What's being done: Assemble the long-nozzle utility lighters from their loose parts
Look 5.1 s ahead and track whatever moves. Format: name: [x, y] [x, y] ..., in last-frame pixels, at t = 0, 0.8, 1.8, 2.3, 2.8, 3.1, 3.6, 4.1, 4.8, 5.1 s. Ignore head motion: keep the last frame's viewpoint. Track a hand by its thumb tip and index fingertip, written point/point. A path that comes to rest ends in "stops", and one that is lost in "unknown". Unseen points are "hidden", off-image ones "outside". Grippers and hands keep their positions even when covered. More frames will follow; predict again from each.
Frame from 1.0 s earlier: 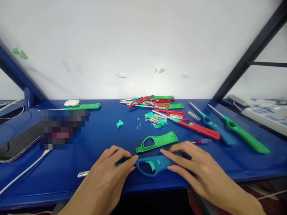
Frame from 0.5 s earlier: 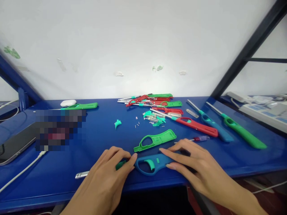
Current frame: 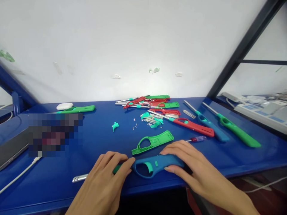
blue long-nozzle utility lighter: [137, 167] [139, 168] [137, 165] [139, 169] [138, 172] [140, 162] [139, 164] [136, 171] [134, 177] [135, 178]
left hand: [119, 169]/[136, 159] [131, 172]/[141, 160] [122, 168]/[138, 158] [134, 171]/[143, 161] [133, 170]/[142, 168] [127, 168]/[129, 147] [123, 167]/[132, 154] [123, 174]/[134, 164] [109, 181]/[132, 167] [112, 176]/[135, 167]
right hand: [167, 167]/[161, 156] [160, 173]/[153, 162] [160, 169]/[156, 156] [159, 173]/[153, 161] [158, 175]/[151, 166] [160, 167]/[155, 159] [163, 168]/[158, 161] [164, 178]/[158, 170] [159, 194]/[151, 163] [159, 193]/[150, 167]

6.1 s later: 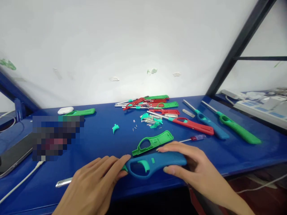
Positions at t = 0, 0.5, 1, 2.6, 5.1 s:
blue long-nozzle utility lighter: [130, 167] [133, 170] [132, 177] [133, 174] hidden
left hand: [118, 172]/[129, 158] [126, 177]/[132, 165] [122, 186]/[133, 172] [125, 176]/[132, 159] unknown
right hand: [163, 166]/[160, 151] [161, 174]/[161, 167] [162, 182]/[158, 176] [153, 185]/[156, 174] unknown

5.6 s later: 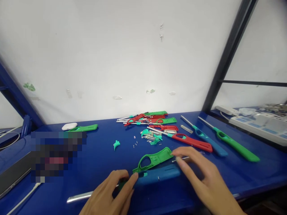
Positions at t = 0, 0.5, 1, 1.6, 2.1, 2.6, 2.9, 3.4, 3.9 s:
small purple-handled screwdriver: [189, 157] [188, 158] hidden hidden hidden [178, 167] [189, 165] [188, 166] [184, 163]
right hand: [179, 158]/[174, 156] [181, 156]/[177, 154] [192, 151]/[191, 157] [160, 142]/[161, 144] [159, 140]/[162, 143] [170, 168]/[175, 172] [174, 164]/[178, 166] [174, 167]/[179, 170] [170, 166]/[171, 163]

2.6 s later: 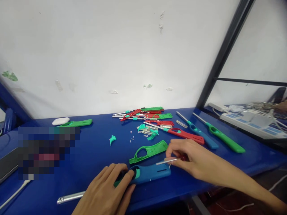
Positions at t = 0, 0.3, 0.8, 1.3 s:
small purple-handled screwdriver: [174, 159] [185, 158] [184, 159] [182, 156]
right hand: [167, 161]/[171, 165] [171, 157]/[173, 159] [170, 160]/[174, 163] [166, 159]/[167, 156]

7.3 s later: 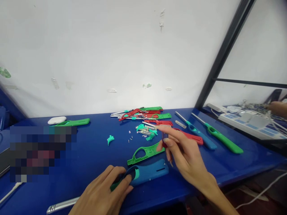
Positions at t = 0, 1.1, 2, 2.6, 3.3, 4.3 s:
small purple-handled screwdriver: [165, 144] [172, 150] stops
right hand: [166, 140]/[157, 128] [175, 146]/[169, 134] [168, 150]/[172, 141] [176, 144]/[169, 135] [170, 144]/[170, 137] [171, 146]/[170, 140]

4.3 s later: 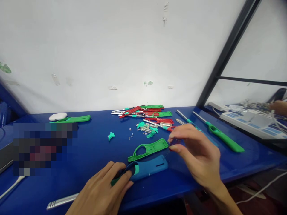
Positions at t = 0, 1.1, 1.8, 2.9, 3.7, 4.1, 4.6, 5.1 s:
blue long-nozzle utility lighter: [120, 177] [119, 178] [120, 177] [121, 178] [126, 183] [129, 177] [197, 124] [204, 129]
small purple-handled screwdriver: [172, 146] [170, 146] [171, 148] [186, 141] [179, 142] stops
left hand: [126, 181]/[133, 173] [126, 182]/[132, 173] [127, 181]/[132, 172] [127, 183]/[132, 174] [127, 188]/[132, 180] [123, 181]/[136, 172] unknown
right hand: [171, 143]/[171, 137] [172, 141]/[165, 137] [174, 142]/[165, 139] [190, 143]/[195, 145] [152, 205]/[130, 189] [153, 196]/[132, 181] [211, 138]/[203, 126] [215, 137]/[208, 132]

